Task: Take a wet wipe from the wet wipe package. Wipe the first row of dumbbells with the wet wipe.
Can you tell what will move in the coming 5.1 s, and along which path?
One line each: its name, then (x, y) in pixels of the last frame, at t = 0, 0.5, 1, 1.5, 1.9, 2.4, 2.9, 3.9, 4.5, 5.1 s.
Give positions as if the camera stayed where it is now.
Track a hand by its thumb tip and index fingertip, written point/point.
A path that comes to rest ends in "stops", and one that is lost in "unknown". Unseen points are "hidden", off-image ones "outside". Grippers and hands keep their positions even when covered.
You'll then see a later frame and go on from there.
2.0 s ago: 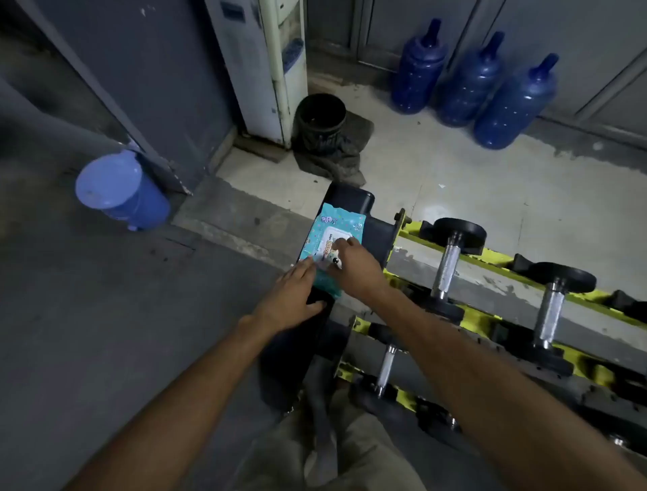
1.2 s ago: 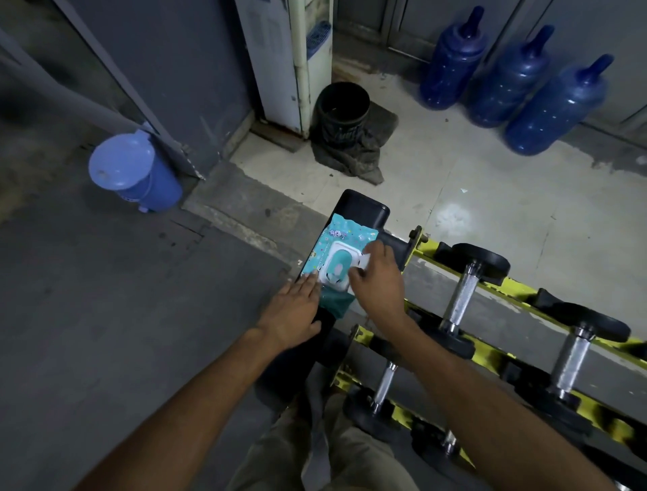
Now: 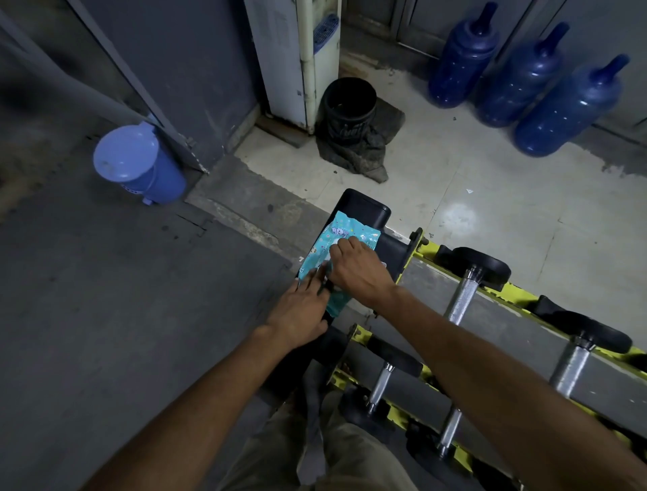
teal wet wipe package: (332, 257) (333, 258) (337, 266) (326, 278) (324, 275) (331, 264) (331, 272) stops
white wet wipe: hidden hidden (352, 222) (412, 290) (390, 330) (395, 319) (457, 309) hidden (471, 276) (448, 327)
left hand: (326, 317)/(331, 271) (330, 317)/(331, 271) (329, 315)/(328, 269) (316, 318)/(326, 281) (312, 317)/(326, 273) (330, 309)/(335, 263) (449, 318)/(442, 298) (453, 366)/(453, 328) (440, 379)/(455, 329) (438, 387)/(448, 337)
right hand: (336, 268)/(343, 264) (342, 268)/(343, 263) (368, 217)/(376, 228) (431, 288)/(438, 294) (407, 329)/(413, 331) (410, 315)/(416, 318) (459, 316)/(459, 311) (486, 303)/(474, 286) (482, 303)/(464, 289) (455, 333)/(454, 324)

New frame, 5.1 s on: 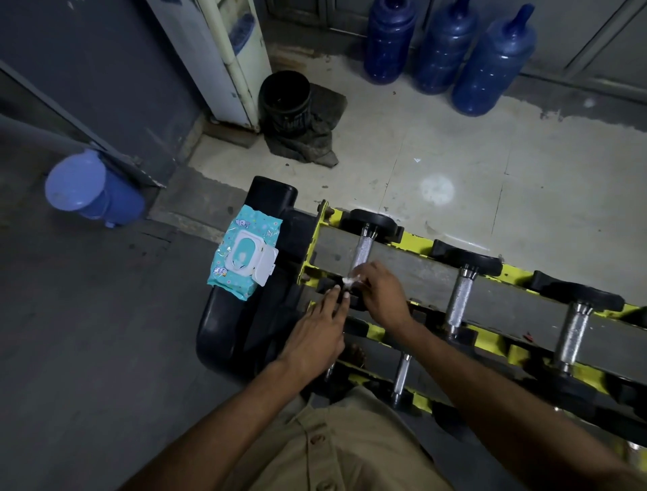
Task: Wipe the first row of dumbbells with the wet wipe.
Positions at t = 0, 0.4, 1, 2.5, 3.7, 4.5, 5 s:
white wet wipe: (350, 281) (374, 257) (368, 243) (370, 270) (360, 230) (353, 260) (349, 280)
right hand: (357, 285)/(354, 277) (372, 256)/(363, 259) (369, 248)/(369, 241) (373, 271)/(370, 266) (366, 265)/(355, 248) (349, 280)/(356, 278) (353, 281)/(358, 280)

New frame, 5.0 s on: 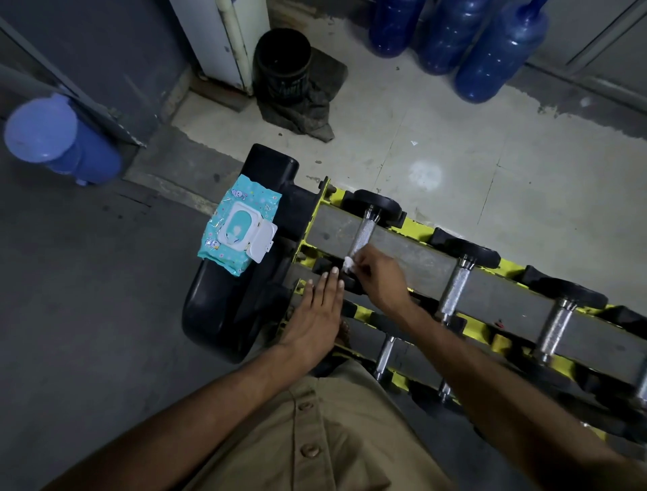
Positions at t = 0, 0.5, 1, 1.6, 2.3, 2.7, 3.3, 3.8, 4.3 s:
white wet wipe: (349, 263) (370, 242) (350, 229) (359, 226) (352, 248) (353, 254) (356, 225) (361, 218) hidden
left hand: (337, 309)/(334, 272) (331, 319)/(334, 274) (330, 323)/(335, 274) (331, 322)/(334, 274) (332, 320)/(336, 275) (333, 326)/(335, 277) (329, 330)/(342, 276) stops
right hand: (353, 264)/(358, 264) (369, 252)/(362, 241) (374, 230)/(360, 225) (363, 236)/(365, 224) (359, 257)/(348, 254) (359, 256)/(363, 252) (378, 227)/(367, 222) (362, 243)/(356, 229) (345, 261)/(345, 257)

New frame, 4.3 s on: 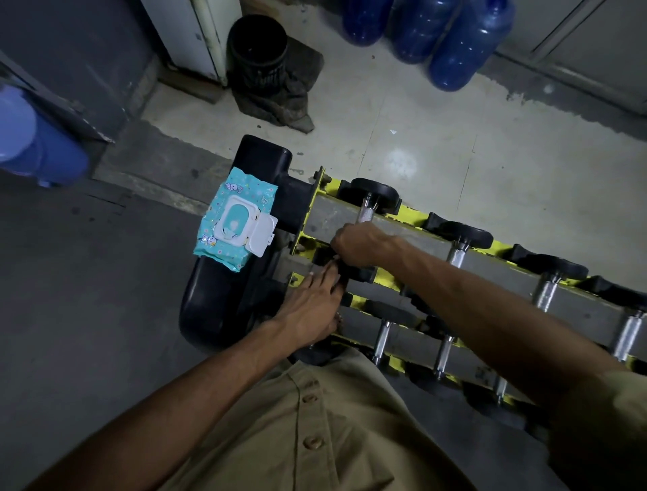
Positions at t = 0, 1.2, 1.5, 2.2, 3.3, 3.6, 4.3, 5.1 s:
white wet wipe: hidden (349, 240) (373, 219) (373, 213) (362, 246) (359, 256) (376, 217) (363, 205)
right hand: (347, 249)/(345, 245) (369, 257)/(355, 250) (370, 229)/(364, 222) (374, 213)/(369, 209) (355, 253)/(349, 253) (363, 257)/(369, 264) (374, 227)/(368, 219) (374, 221)/(365, 205)

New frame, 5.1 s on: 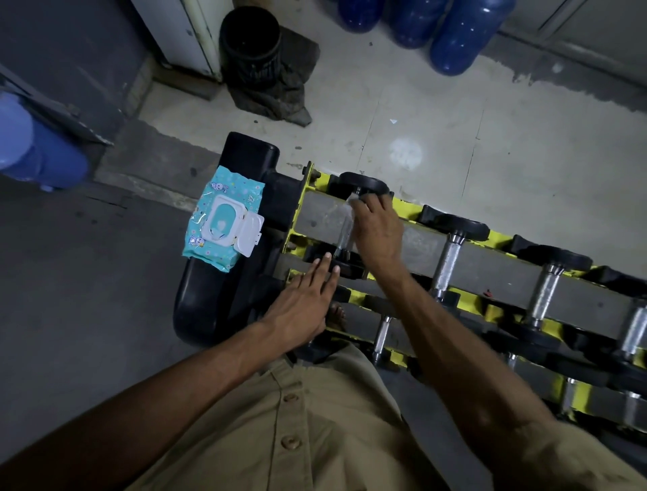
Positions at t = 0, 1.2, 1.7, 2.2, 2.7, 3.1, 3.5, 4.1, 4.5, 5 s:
white wet wipe: (352, 200) hidden (353, 246) (360, 230) (344, 210) (344, 205) (344, 222) (345, 247) (360, 233) (366, 209)
right hand: (363, 217)/(354, 200) (343, 253)/(338, 252) (361, 256)/(347, 254) (360, 244)/(355, 239) (366, 214)/(356, 205) (359, 221)/(352, 208) (338, 248)/(345, 249) (355, 255)/(352, 252) (363, 241)/(360, 237) (364, 216)/(369, 214)

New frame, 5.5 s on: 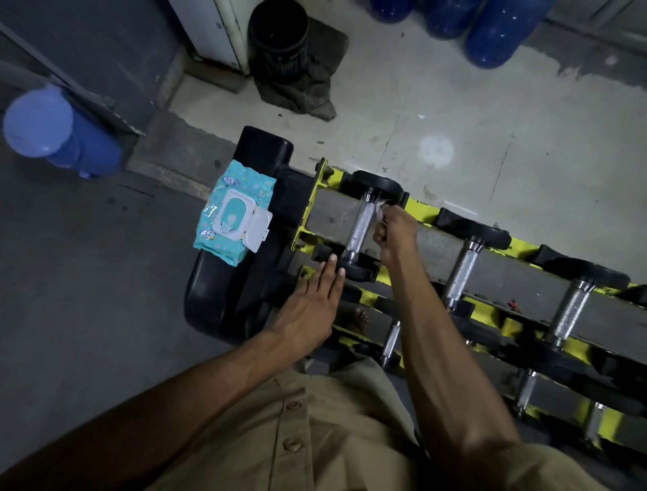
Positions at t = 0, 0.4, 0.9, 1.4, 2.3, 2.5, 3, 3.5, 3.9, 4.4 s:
white wet wipe: (380, 211) (352, 203) (341, 252) (333, 246) (368, 220) (375, 215) (357, 198) (352, 225) (348, 248) (377, 216)
right hand: (385, 215)/(388, 215) (356, 211)/(357, 205) (347, 251)/(343, 250) (344, 255)/(347, 249) (374, 222)/(365, 211) (372, 218)/(366, 212) (365, 213)/(363, 204) (343, 250)/(349, 250) (351, 253)/(354, 246) (378, 227)/(373, 217)

